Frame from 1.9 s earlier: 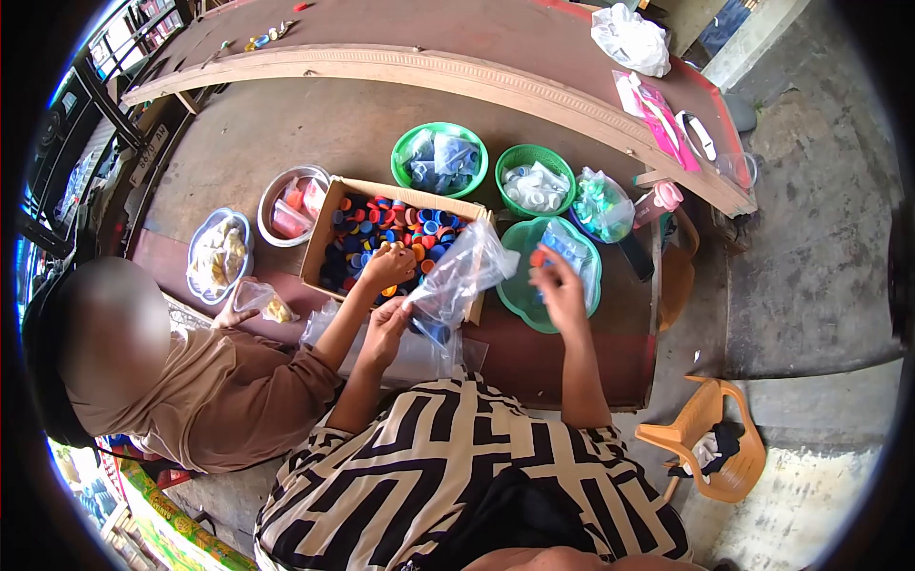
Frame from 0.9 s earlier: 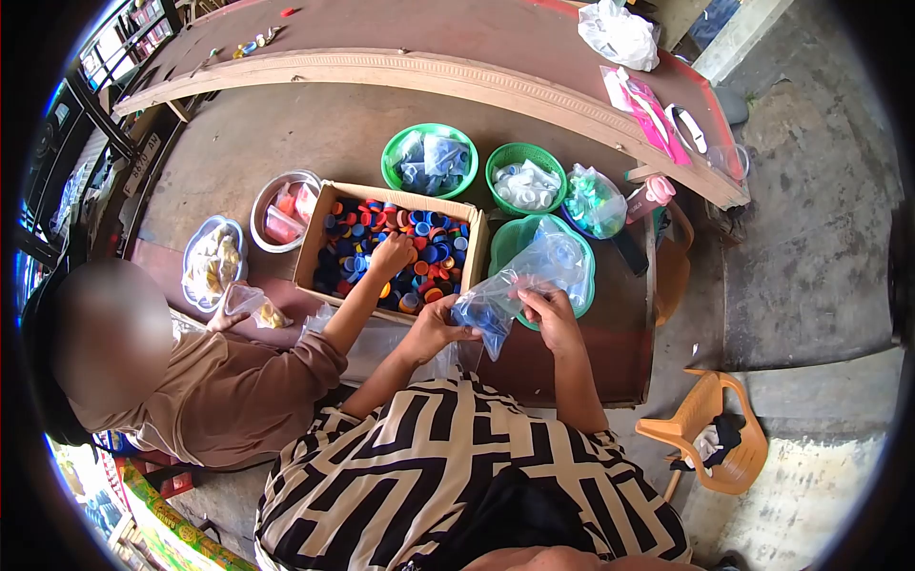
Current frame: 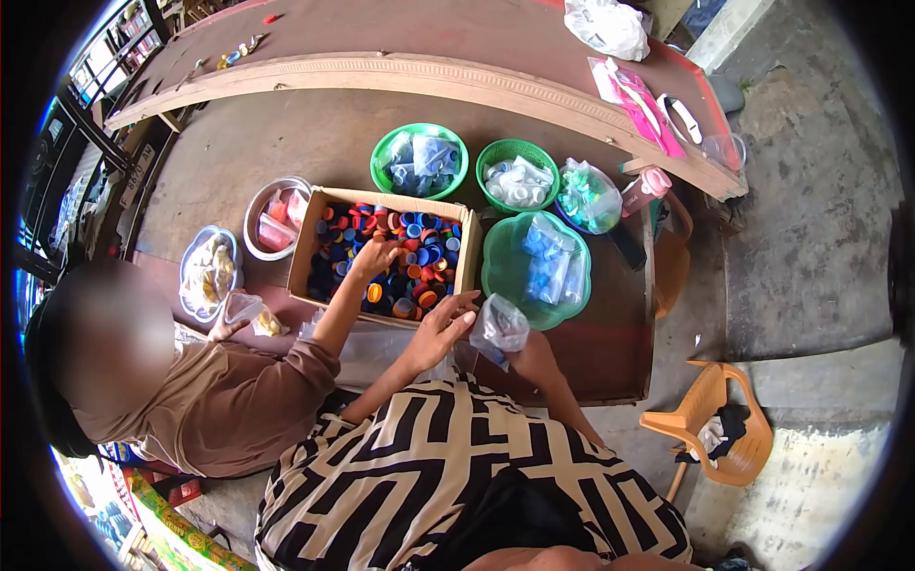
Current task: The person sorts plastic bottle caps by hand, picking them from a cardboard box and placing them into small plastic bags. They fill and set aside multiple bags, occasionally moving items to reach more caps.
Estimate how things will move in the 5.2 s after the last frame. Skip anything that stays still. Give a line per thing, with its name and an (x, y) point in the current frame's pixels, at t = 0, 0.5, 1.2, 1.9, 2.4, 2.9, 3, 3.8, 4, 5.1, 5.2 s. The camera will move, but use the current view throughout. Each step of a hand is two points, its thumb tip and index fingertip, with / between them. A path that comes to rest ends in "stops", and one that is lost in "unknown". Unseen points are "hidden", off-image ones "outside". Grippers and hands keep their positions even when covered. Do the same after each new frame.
clear plastic bag of dark blue caps: (497, 331) (485, 331) (474, 342) (465, 329) (464, 337) (469, 349) (467, 348) (465, 340) (463, 338) stops
blue bottle cap: hidden hidden hidden hidden (449, 304) (467, 347) (465, 346) hidden hidden hidden hidden
left hand: (481, 327)/(475, 289) (466, 326)/(464, 303) (462, 330)/(472, 307) (446, 327)/(464, 305) (442, 328)/(455, 305) (450, 350)/(468, 326) (445, 349)/(465, 325) (444, 339)/(464, 318) (443, 335)/(462, 316) (436, 317)/(449, 301) (436, 318)/(449, 302)
right hand: (496, 339)/(499, 315) (520, 324)/(520, 303) (479, 327)/(480, 311) (448, 245)/(450, 247) (460, 305)/(457, 289) (441, 268)/(439, 265) (440, 263)/(438, 263) (444, 237)/(432, 224) (441, 230)/(432, 219) (448, 272)/(442, 266) (443, 255)/(438, 252)

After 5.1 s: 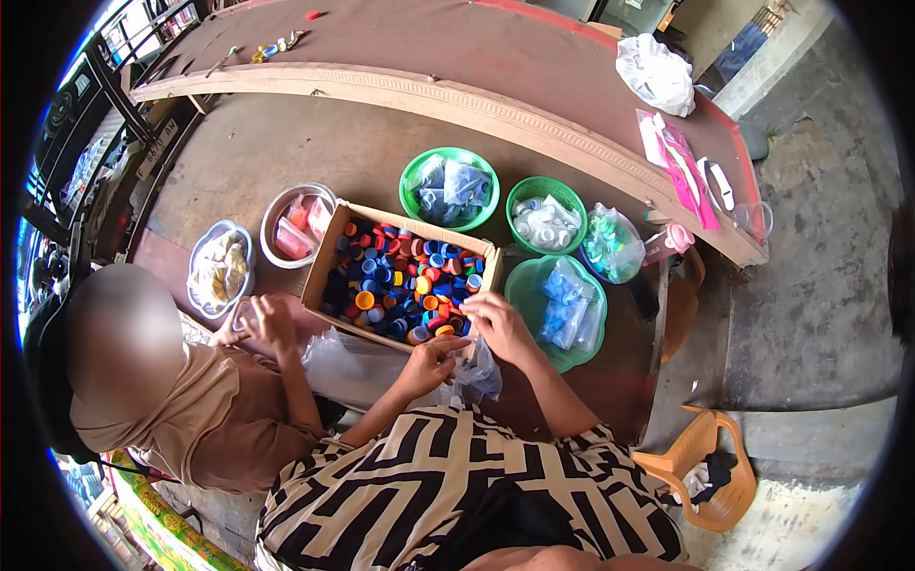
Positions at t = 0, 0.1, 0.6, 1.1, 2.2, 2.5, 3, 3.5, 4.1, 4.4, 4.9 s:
clear plastic bag of dark blue caps: (478, 371) (477, 372) (477, 372) (482, 380) (475, 372) (477, 372) (485, 377) (520, 370) (572, 387) (555, 379) (516, 411)
blue bottle cap: hidden hidden hidden hidden hidden hidden (501, 336) (548, 358) (604, 384) (585, 391) hidden
left hand: (453, 355)/(467, 340) (453, 356)/(467, 342) (453, 358)/(471, 343) (461, 360)/(476, 344) (452, 362)/(474, 347) (458, 360)/(479, 348) (465, 364)/(483, 350) (512, 380)/(517, 345) (554, 422)/(552, 406) (536, 418)/(528, 389) (510, 411)/(504, 389)
right hand: (471, 313)/(466, 307) (466, 293)/(462, 289) (458, 287)/(459, 278) (480, 359)/(490, 342) (456, 261)/(442, 247) (450, 274)/(441, 262) (504, 317)/(490, 315) (523, 367)/(522, 357) (602, 355)/(587, 360) (576, 370)/(566, 371) (525, 407)/(519, 394)

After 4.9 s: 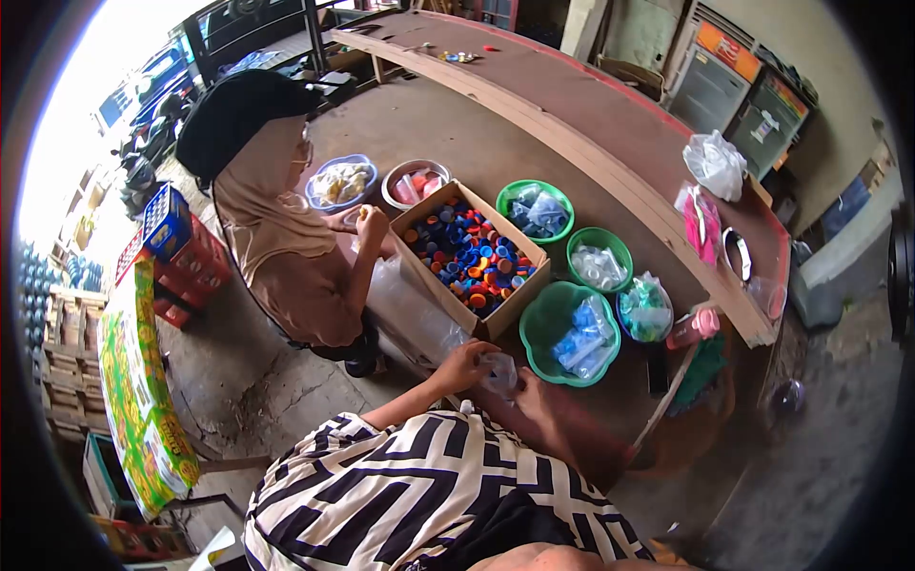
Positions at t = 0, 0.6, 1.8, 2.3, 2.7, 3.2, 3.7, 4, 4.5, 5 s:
clear plastic bag of dark blue caps: (496, 377) (502, 368) (486, 321) (490, 308) (487, 313) (489, 310) (488, 314) stops
blue bottle cap: hidden hidden hidden (513, 259) (495, 292) hidden hidden hidden hidden hidden
left hand: (491, 363)/(497, 344) (490, 345)/(497, 348) (476, 303)/(497, 304) (481, 292)/(501, 293) (478, 295)/(500, 293) stops
right hand: (505, 386)/(507, 373) (524, 357)/(528, 347) (514, 263)/(513, 258) (514, 260)/(513, 251) (510, 286)/(500, 273) (508, 244)/(502, 235) (518, 260)/(518, 250) (513, 266)/(509, 257) (511, 268)/(506, 256) (507, 260)/(504, 254)

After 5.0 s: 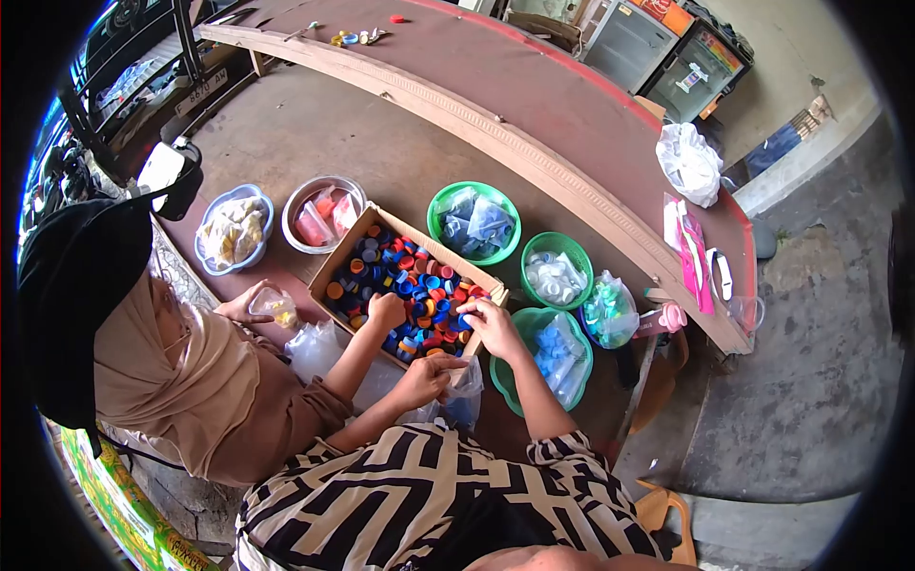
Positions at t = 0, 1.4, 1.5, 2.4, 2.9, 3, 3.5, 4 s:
clear plastic bag of dark blue caps: (460, 395) (469, 413) (472, 420) (504, 470) (542, 470) (552, 476) (576, 464) (589, 465)
left hand: (442, 373)/(466, 365) (458, 396)/(478, 384) (468, 402)/(487, 386) (493, 481)/(492, 462) (513, 489)/(508, 468) (524, 493)/(519, 471) (535, 487)/(529, 467) (545, 482)/(534, 465)
right hand: (467, 315)/(462, 308) (474, 426)/(477, 410) (482, 428)/(485, 417) (548, 454)/(547, 453) (564, 479)/(572, 454) (573, 476)/(579, 461) (674, 430)/(671, 429) (614, 457)/(608, 437)

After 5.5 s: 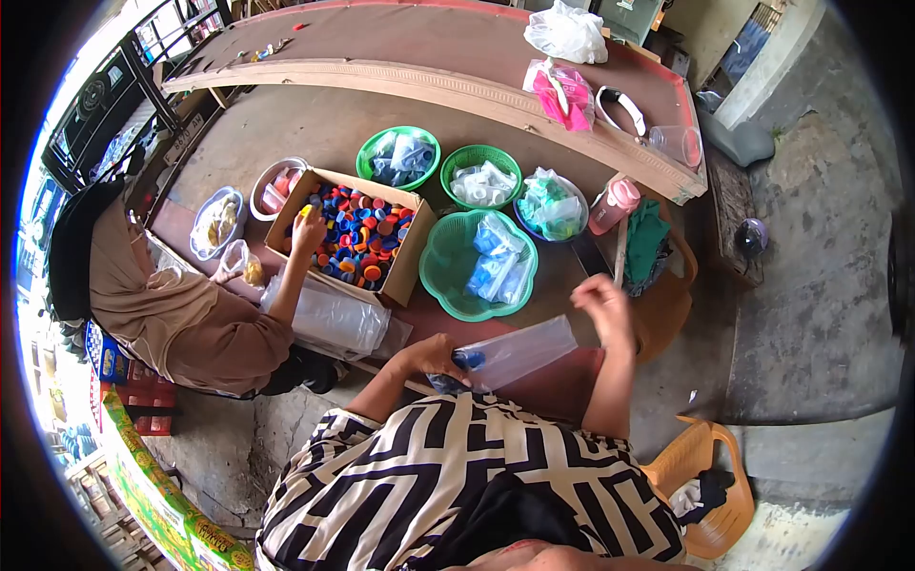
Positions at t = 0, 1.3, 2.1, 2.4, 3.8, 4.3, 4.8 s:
clear plastic bag of dark blue caps: (508, 355) (490, 362) (487, 364) (488, 364) (489, 358) (488, 355) (494, 362)
left hand: (466, 380)/(447, 363) (470, 385)/(467, 378) (471, 390)/(461, 372) (466, 401)/(471, 385) (475, 360)/(474, 351) (487, 368)/(501, 344) (490, 362)/(502, 335)
right hand: (576, 291)/(578, 286) (506, 388)/(506, 387) (491, 409)/(481, 389) (492, 400)/(484, 387) (501, 359)/(503, 356) (506, 350)/(511, 343) (498, 370)/(505, 334)

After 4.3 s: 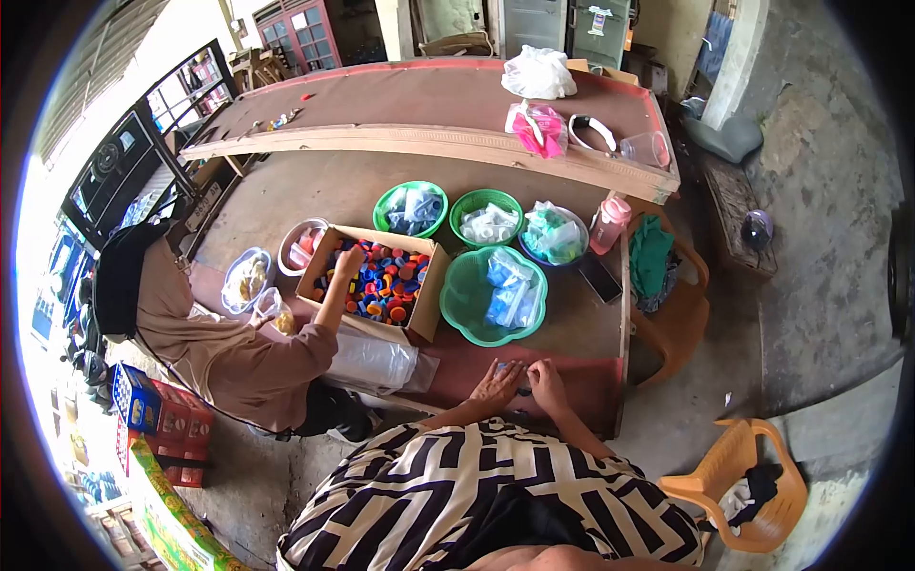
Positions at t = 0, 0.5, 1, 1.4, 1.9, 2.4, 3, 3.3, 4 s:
clear plastic bag of dark blue caps: (512, 377) (518, 382) (514, 384) (486, 347) (402, 206) (412, 224) (403, 220) stops
left hand: (512, 389)/(522, 365) (515, 383)/(522, 356) (512, 388)/(509, 360) (479, 349)/(478, 333) (402, 214)/(392, 196) (410, 229)/(403, 214) (415, 265)/(414, 254) (406, 309)/(406, 310) (397, 377)/(391, 368)
right hand: (528, 370)/(531, 363) (522, 389)/(525, 354) (519, 378)/(525, 362) (514, 354)/(511, 351) (513, 401)/(527, 382) (511, 395)/(527, 379) (511, 399)/(526, 379) (509, 400)/(521, 379) (507, 397)/(514, 380)

